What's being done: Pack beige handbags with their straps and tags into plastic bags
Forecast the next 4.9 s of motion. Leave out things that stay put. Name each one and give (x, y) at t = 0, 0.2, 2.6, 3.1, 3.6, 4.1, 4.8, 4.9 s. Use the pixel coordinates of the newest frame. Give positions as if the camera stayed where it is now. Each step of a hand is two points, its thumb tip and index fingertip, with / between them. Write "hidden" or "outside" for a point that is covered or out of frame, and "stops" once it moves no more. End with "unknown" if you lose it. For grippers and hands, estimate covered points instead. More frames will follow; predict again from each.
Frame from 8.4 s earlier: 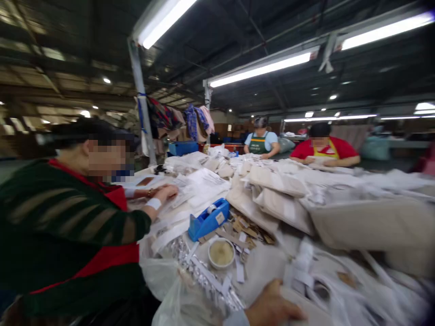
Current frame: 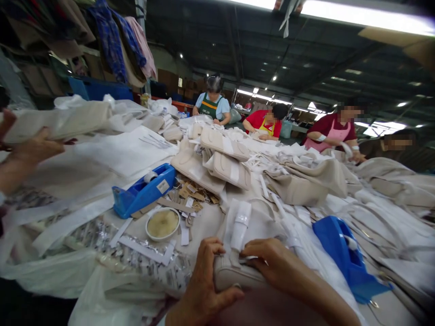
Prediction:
beige handbag with coiled straps: (253, 272) (254, 271) (280, 275) (275, 279) (271, 282) (280, 286) (265, 272) (264, 271)
left hand: (241, 292)/(226, 254) (243, 295)/(230, 251) (238, 258)/(224, 258) unknown
right hand: (254, 261)/(247, 272) (249, 256)/(245, 269) (285, 306)/(274, 292) (316, 282)/(315, 278) (360, 314)/(319, 271) (318, 293)/(319, 260) (298, 268)/(300, 256) (295, 266)/(297, 258)

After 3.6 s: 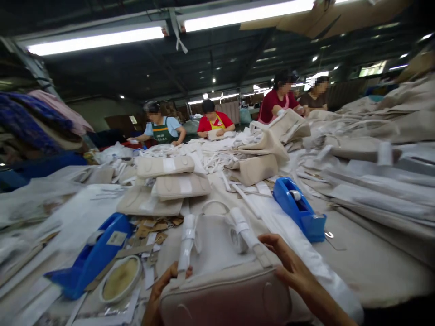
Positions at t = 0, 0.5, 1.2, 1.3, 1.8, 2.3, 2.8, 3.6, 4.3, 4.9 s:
beige handbag with coiled straps: (221, 281) (224, 281) (223, 271) (225, 271) (228, 265) (222, 266) (225, 258) (229, 256) (233, 255) (225, 252)
left hand: (187, 274)/(189, 274) (175, 301)/(182, 296) (189, 267)/(179, 263) (189, 267)/(180, 263) (198, 281)/(215, 253) (190, 245)/(174, 233) (190, 235)/(191, 226) (210, 207)/(212, 205) (222, 211)/(229, 213) (220, 212)/(225, 212)
right hand: (279, 268)/(262, 243) (261, 265)/(261, 232) (253, 248)/(257, 235) (251, 248)/(257, 238) (248, 247)/(249, 241) (217, 241)/(206, 229) (217, 246)/(202, 240) (210, 249)/(207, 252) (215, 246)/(209, 249) (227, 234)/(216, 240)

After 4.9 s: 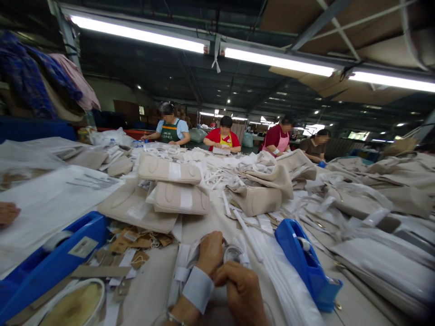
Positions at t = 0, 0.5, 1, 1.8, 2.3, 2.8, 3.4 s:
beige handbag with coiled straps: (221, 303) (217, 282) (220, 289) (228, 311) (230, 313) (227, 318) (224, 309)
right hand: (231, 281)/(217, 288) (240, 224)/(231, 225) (228, 215)/(224, 216) (272, 252)/(275, 252) (294, 256)/(290, 258) (306, 315)/(304, 313) (261, 227)/(263, 226)

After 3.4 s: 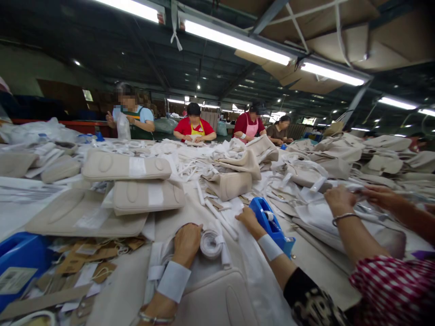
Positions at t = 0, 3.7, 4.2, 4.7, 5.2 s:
beige handbag with coiled straps: (204, 292) (202, 282) (203, 305) (207, 304) (208, 304)
translucent white wrapping strip: hidden hidden hidden (192, 222) (179, 224)
left hand: (200, 226)/(196, 233) (185, 228)/(187, 227) (187, 224)/(186, 220) (188, 217)/(188, 212) (174, 214)/(178, 216)

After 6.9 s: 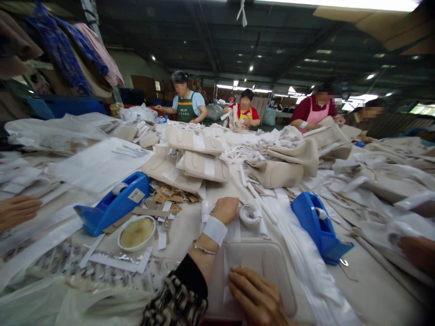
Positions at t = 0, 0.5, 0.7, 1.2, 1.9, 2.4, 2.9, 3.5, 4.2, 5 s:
beige handbag with coiled straps: (245, 264) (244, 258) (244, 262) (241, 268) (240, 270) (241, 272) (240, 273) (238, 273) (234, 270) (234, 265)
translucent white wrapping strip: (232, 254) (233, 253) (235, 257) (236, 277) (251, 313) outside outside outside (239, 288) (244, 284)
left hand: (240, 207)/(237, 206) (245, 197)/(241, 198) (245, 205)/(247, 208) (236, 266)/(250, 252) (239, 295)/(251, 272) (239, 295)/(251, 271) (237, 294)/(251, 271) (238, 298)/(250, 269) (222, 283)/(239, 254) (229, 279)/(243, 255)
right hand: (240, 298)/(229, 288) (243, 306)/(234, 295) (244, 310)/(232, 297) (246, 302)/(232, 297) outside/(247, 323) outside outside outside (237, 251)/(239, 259) (244, 241)/(241, 248)

